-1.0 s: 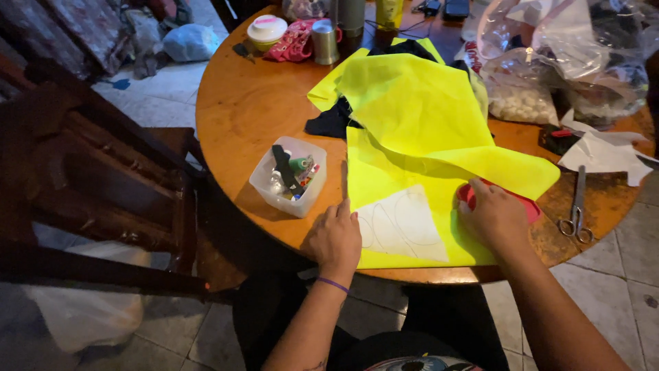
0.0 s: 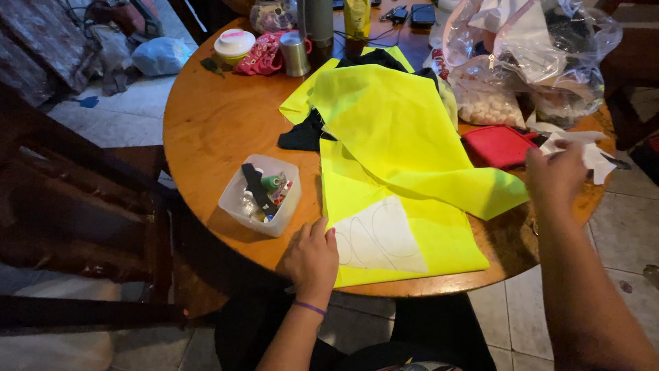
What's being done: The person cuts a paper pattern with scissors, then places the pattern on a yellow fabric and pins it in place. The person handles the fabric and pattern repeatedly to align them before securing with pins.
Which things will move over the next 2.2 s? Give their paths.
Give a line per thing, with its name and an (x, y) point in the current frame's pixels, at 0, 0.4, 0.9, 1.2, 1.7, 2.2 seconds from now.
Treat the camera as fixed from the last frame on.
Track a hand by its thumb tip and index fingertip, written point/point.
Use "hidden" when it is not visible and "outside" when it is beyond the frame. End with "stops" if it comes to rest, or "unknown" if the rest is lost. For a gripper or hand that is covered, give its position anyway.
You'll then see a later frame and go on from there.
left hand: (332, 231)/(325, 221) (336, 227)/(330, 226) (335, 226)/(326, 216) (335, 227)/(324, 212) (321, 223)/(325, 231) (333, 216)/(331, 217)
right hand: (530, 155)/(545, 154) (464, 218)/(466, 216) (460, 215)/(466, 216) (465, 215)/(468, 218) (468, 210)/(470, 220) (453, 213)/(462, 219)

